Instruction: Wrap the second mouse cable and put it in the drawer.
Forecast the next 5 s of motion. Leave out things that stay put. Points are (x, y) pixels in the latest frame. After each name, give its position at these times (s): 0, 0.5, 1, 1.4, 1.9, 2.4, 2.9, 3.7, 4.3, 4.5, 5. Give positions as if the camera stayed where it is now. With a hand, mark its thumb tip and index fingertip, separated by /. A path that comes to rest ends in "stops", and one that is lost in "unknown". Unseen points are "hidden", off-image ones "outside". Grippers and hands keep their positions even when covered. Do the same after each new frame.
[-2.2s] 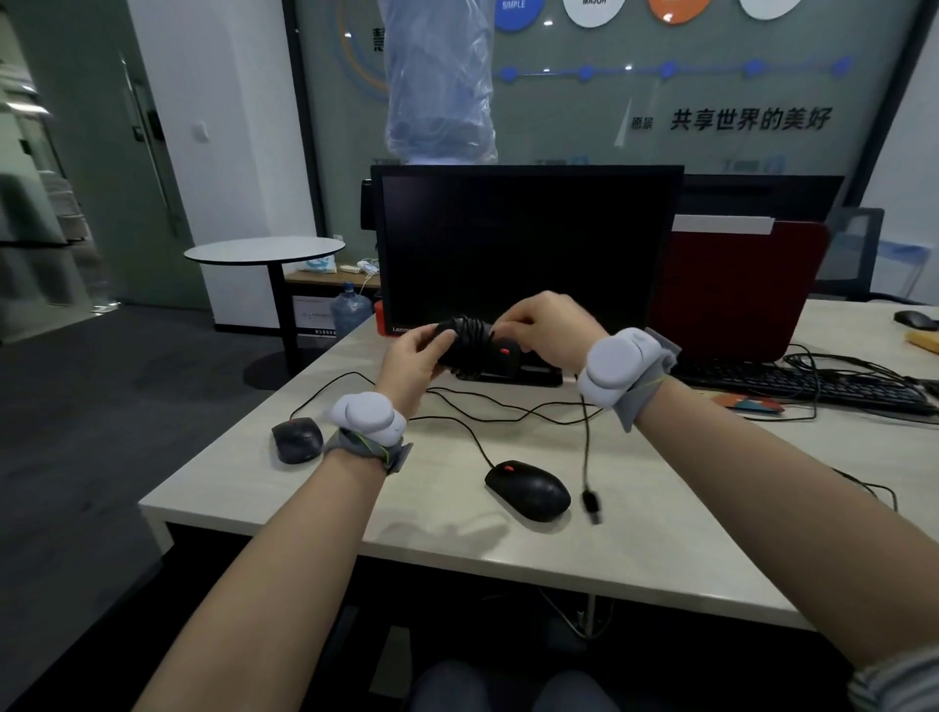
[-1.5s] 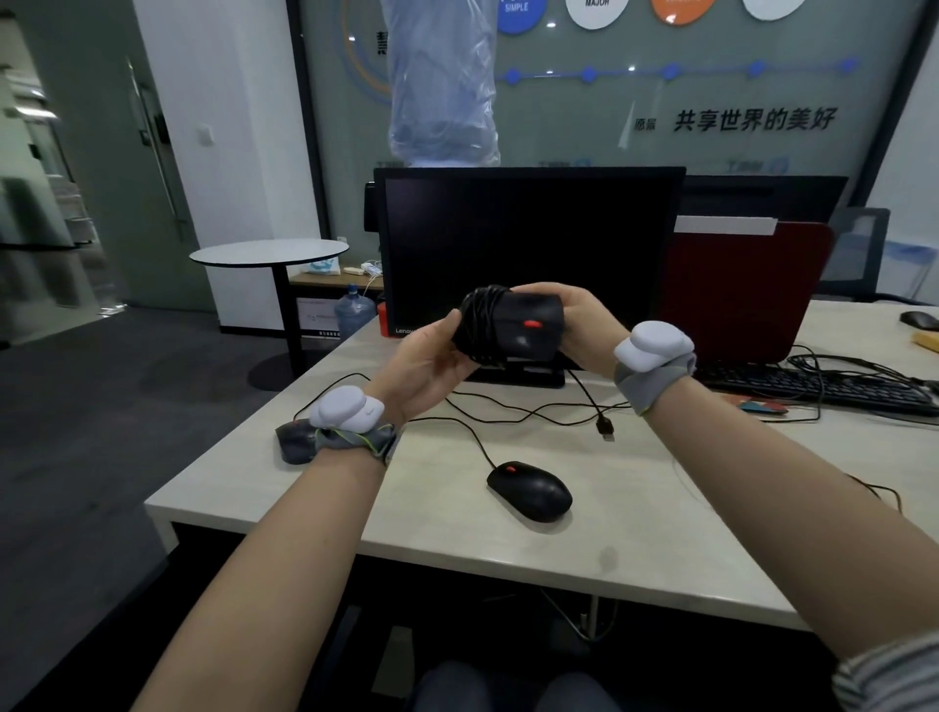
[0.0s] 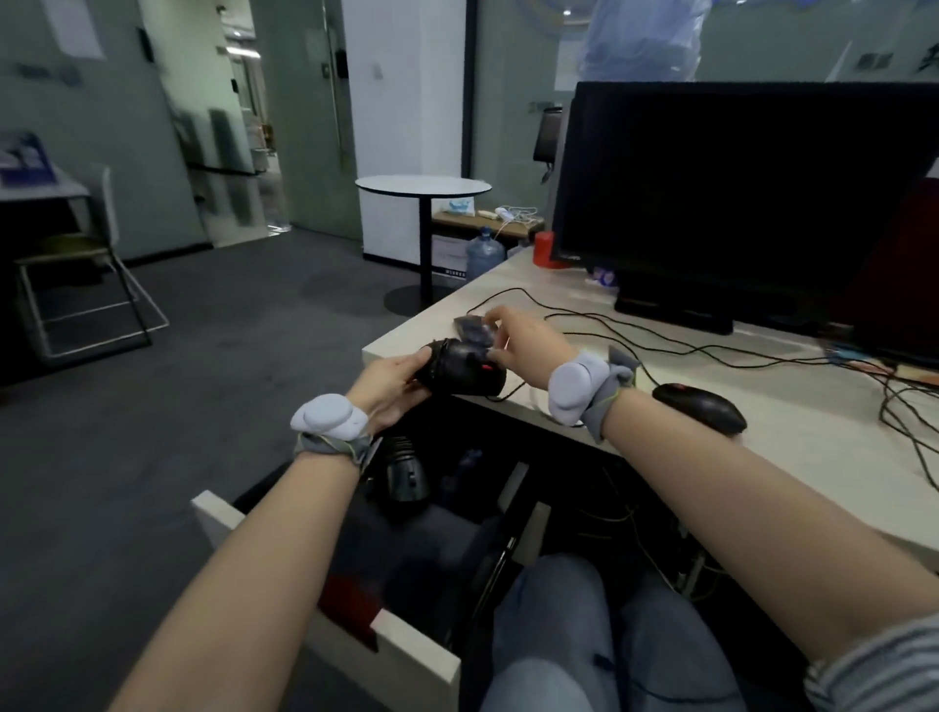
black wired mouse with red wheel: (464, 368) (455, 368) (512, 344) (622, 244) (643, 276) (682, 255) (651, 230) (684, 302) (659, 222) (635, 244) (700, 274)
left hand: (430, 351)/(442, 354) (415, 353)/(427, 355) (466, 321)/(486, 324) (563, 242)/(588, 238) (601, 261)/(611, 257) (615, 235)/(646, 231) (596, 223)/(615, 222) (629, 271)/(658, 277) (608, 219)/(623, 217) (597, 240)/(604, 233) (641, 250)/(668, 256)
right hand: (490, 349)/(484, 325) (480, 343)/(465, 342) (529, 309)/(509, 317) (602, 302)/(595, 307) (653, 247)/(652, 250) (683, 213)/(666, 203) (633, 314)/(612, 303) (677, 241)/(681, 242) (644, 284)/(629, 295) (671, 255)/(661, 246) (698, 218)/(709, 215)

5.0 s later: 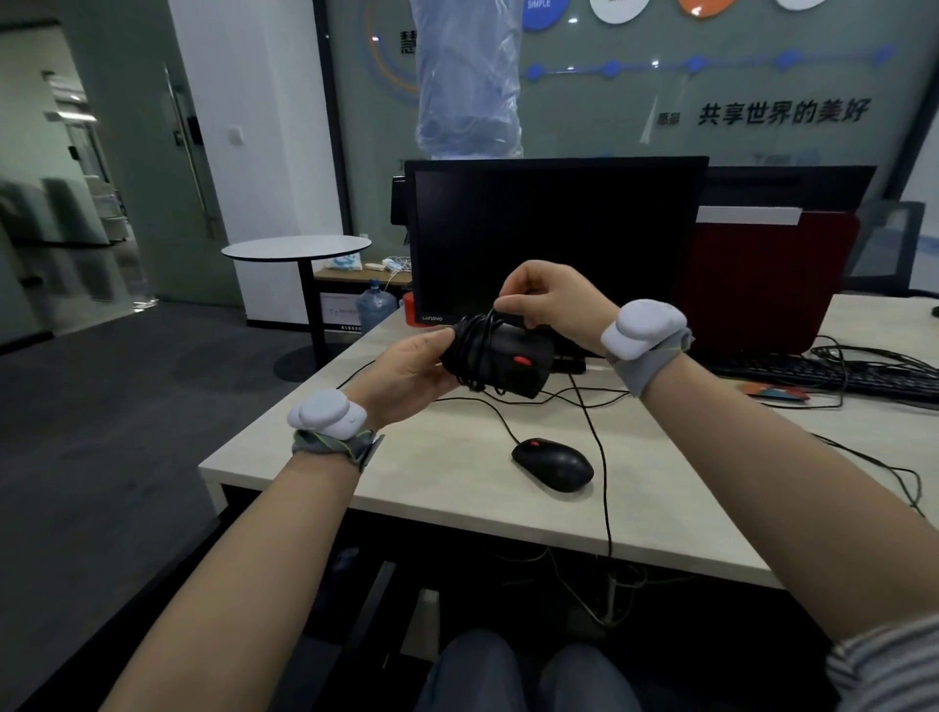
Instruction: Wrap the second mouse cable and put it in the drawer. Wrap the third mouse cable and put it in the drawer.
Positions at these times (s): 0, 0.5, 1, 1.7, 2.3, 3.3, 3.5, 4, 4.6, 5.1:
black wired mouse with red wheel: (500, 357) (464, 318) (479, 355) (465, 356) (312, 534) (331, 601) (322, 607) hidden hidden hidden
black wired mouse with red wheel: (553, 464) (553, 464) (553, 464) (553, 464) (553, 464) (553, 464) (553, 464) (553, 464) (552, 454) (525, 355)
left hand: (455, 332)/(484, 332) (424, 313)/(439, 311) (443, 339)/(459, 338) (421, 333)/(444, 328) (282, 504)/(303, 505) (325, 550)/(318, 558) (320, 548)/(312, 547) (439, 427)/(437, 449) (542, 419)/(546, 431) (494, 311)/(519, 333)
right hand: (493, 302)/(501, 299) (466, 372)/(461, 384) (497, 328)/(488, 329) (458, 324)/(460, 339) (304, 507)/(320, 528) (339, 570)/(376, 563) (329, 565)/(369, 566) (474, 417)/(486, 431) (557, 448)/(562, 457) (537, 360)/(522, 347)

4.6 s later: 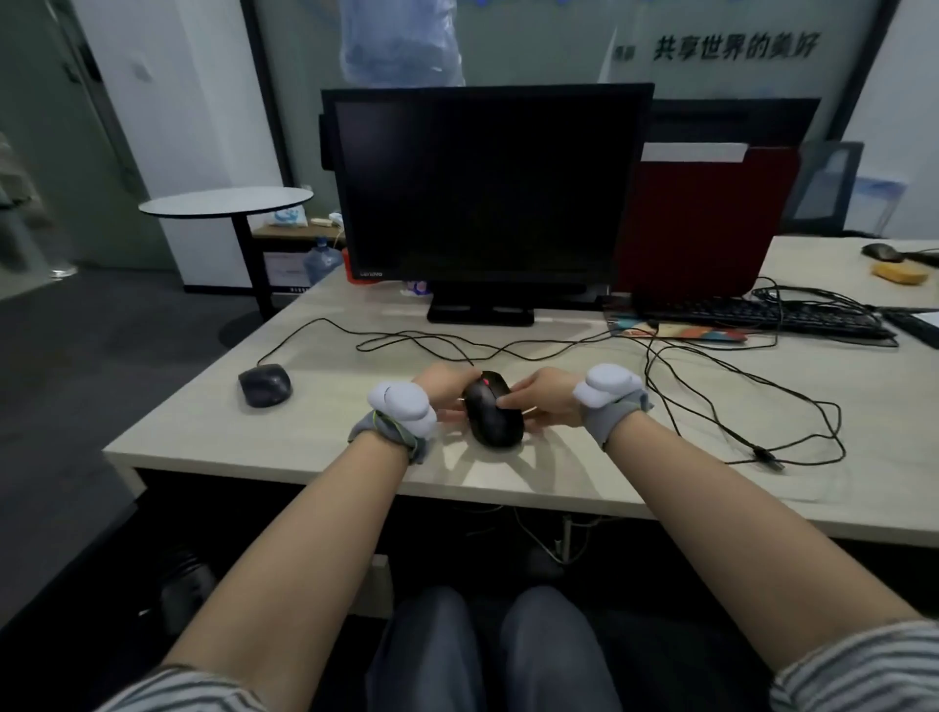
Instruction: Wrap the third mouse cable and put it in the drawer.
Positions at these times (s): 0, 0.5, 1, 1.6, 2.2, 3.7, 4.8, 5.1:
black wired mouse with red wheel: (493, 410) (455, 306) (476, 246) (475, 224) (483, 304) (478, 326) (493, 247) (474, 300)
left hand: (481, 374)/(485, 386) (419, 259)/(449, 283) (466, 262)/(480, 257) (493, 294)/(500, 294) (448, 265)/(458, 270) (481, 283)/(484, 267) (455, 320)/(461, 337) (455, 288)/(457, 282)
right hand: (498, 404)/(504, 411) (467, 311)/(450, 298) (482, 264)/(474, 273) (491, 234)/(503, 228) (505, 305)/(491, 281) (498, 312)/(479, 282) (504, 242)/(521, 221) (491, 285)/(482, 257)

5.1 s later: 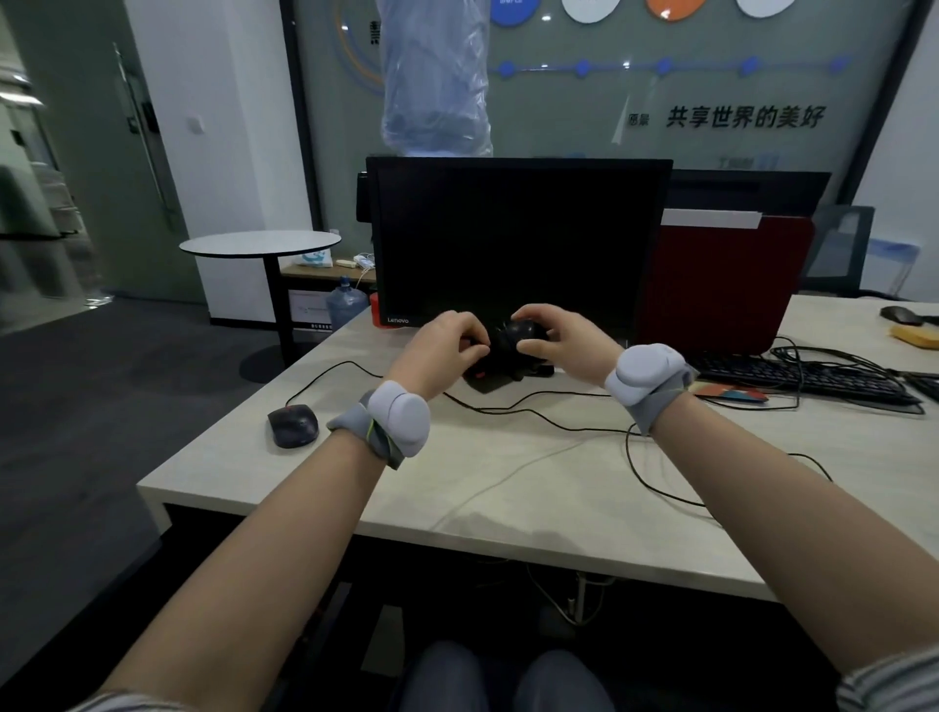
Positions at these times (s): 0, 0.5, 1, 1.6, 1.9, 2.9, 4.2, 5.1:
black wired mouse with red wheel: (503, 357) (468, 335) (506, 304) (502, 378) (495, 394) (511, 315) (496, 400) (532, 299)
left hand: (486, 345)/(488, 339) (463, 315)/(472, 307) (496, 364)/(510, 367) (498, 373)/(471, 362) (479, 349)/(479, 343) (495, 376)/(512, 369) (488, 356)/(487, 351) (505, 343)/(513, 356)
right hand: (520, 343)/(512, 316) (506, 326)/(480, 317) (525, 299)/(537, 285) (508, 353)/(493, 325) (514, 355)/(487, 344) (529, 313)/(538, 303) (520, 356)/(506, 370) (555, 300)/(566, 291)

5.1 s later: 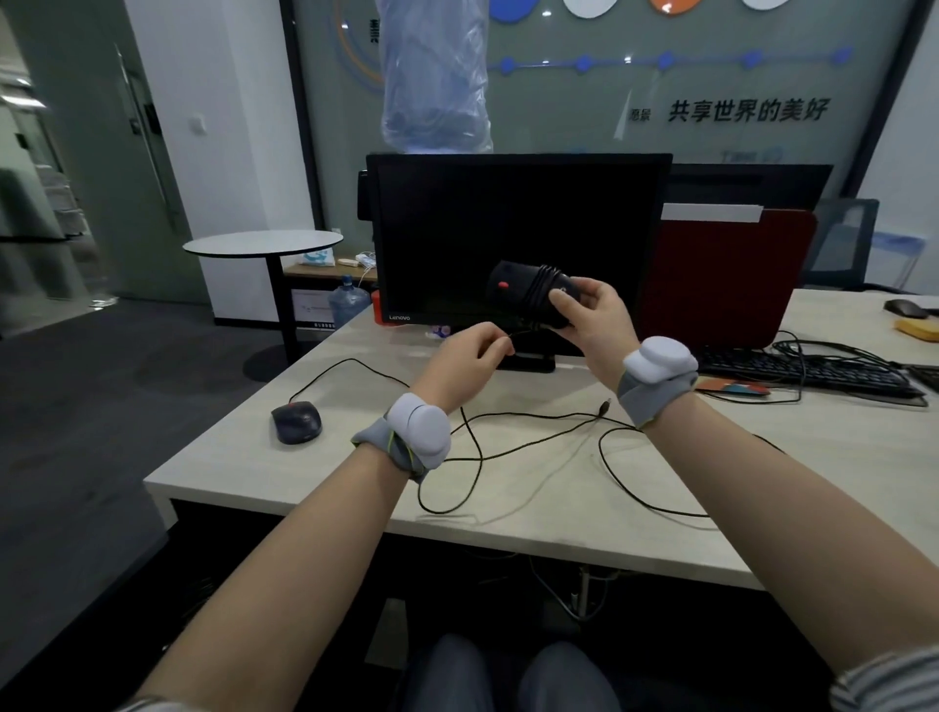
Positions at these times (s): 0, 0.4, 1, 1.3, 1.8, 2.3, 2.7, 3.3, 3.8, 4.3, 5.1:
black wired mouse with red wheel: (531, 294) (520, 341) (488, 359) (485, 263) (525, 306) (493, 362) (482, 349) (493, 296) (489, 368) (450, 365) (436, 368)
left hand: (504, 337)/(513, 351) (496, 345)/(479, 335) (472, 316)/(478, 307) (476, 336)/(492, 348) (503, 336)/(496, 346) (486, 346)/(461, 337) (457, 316)/(461, 316) (496, 363)/(501, 375) (471, 344)/(476, 336) (449, 334)/(460, 328) (397, 382)/(411, 383)
right hand: (554, 294)/(566, 286) (528, 336)/(533, 305) (530, 337)/(496, 325) (528, 275)/(513, 265) (538, 302)/(553, 280) (520, 338)/(498, 318) (527, 327)/(493, 309) (512, 295)/(523, 279) (510, 349)/(501, 330) (492, 345)/(464, 332) (449, 350)/(453, 326)

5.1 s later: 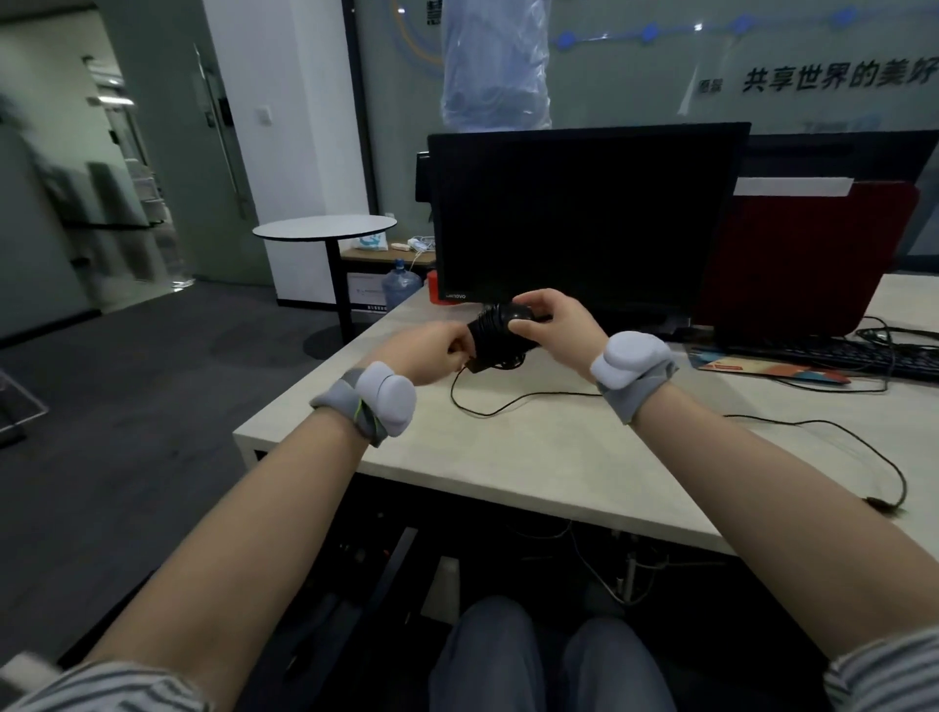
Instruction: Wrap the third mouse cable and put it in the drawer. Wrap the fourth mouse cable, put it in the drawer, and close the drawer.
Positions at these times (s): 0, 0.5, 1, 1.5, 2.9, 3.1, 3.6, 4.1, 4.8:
black wired mouse with red wheel: (499, 338) (346, 487) (317, 613) (318, 658) hidden hidden hidden hidden hidden
dark gray wired mouse: (359, 387) (359, 387) (359, 387) (359, 387) (392, 369) (416, 343) (508, 328) (516, 282) (544, 282)
left hand: (461, 349)/(474, 351) (323, 474)/(318, 457) (299, 601)/(291, 606) (293, 646)/(299, 630) (390, 381)/(373, 363) (416, 357)/(398, 332) (468, 277)/(483, 284) (518, 286)/(519, 275) (547, 353)/(557, 366)
right hand: (512, 320)/(516, 298) (361, 450)/(353, 451) (325, 560)/(328, 545) (325, 609)/(333, 596) (399, 370)/(402, 380) (423, 344)/(419, 352) (524, 330)/(512, 320) (538, 293)/(526, 303) (565, 291)/(562, 283)

